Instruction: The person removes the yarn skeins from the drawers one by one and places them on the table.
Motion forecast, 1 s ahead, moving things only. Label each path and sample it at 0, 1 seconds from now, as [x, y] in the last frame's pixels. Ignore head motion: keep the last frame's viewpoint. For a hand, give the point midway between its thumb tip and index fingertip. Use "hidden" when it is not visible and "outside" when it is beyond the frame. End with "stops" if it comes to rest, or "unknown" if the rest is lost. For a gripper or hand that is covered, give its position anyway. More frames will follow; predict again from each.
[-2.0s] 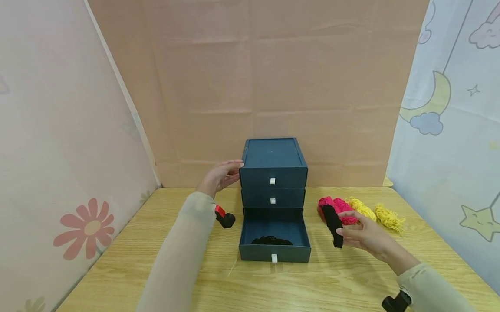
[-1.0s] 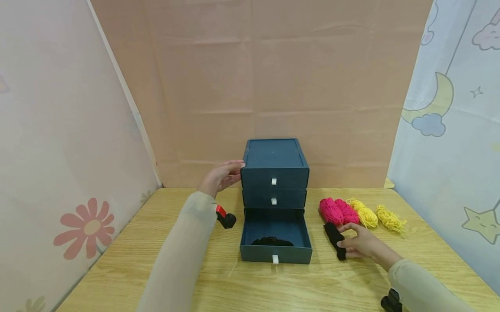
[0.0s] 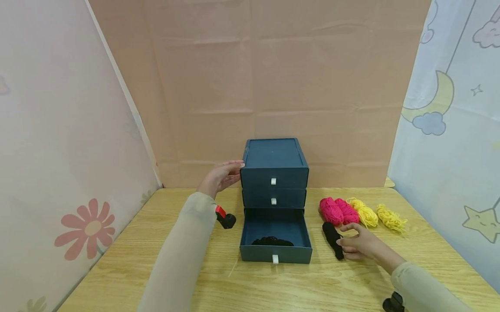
right hand: [346, 240] [330, 200]

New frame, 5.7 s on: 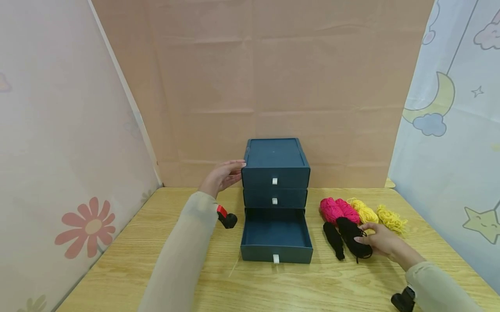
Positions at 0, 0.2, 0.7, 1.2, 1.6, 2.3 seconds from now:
right hand: [364, 238] [363, 240] [361, 241] [358, 239] [360, 235] [351, 212]

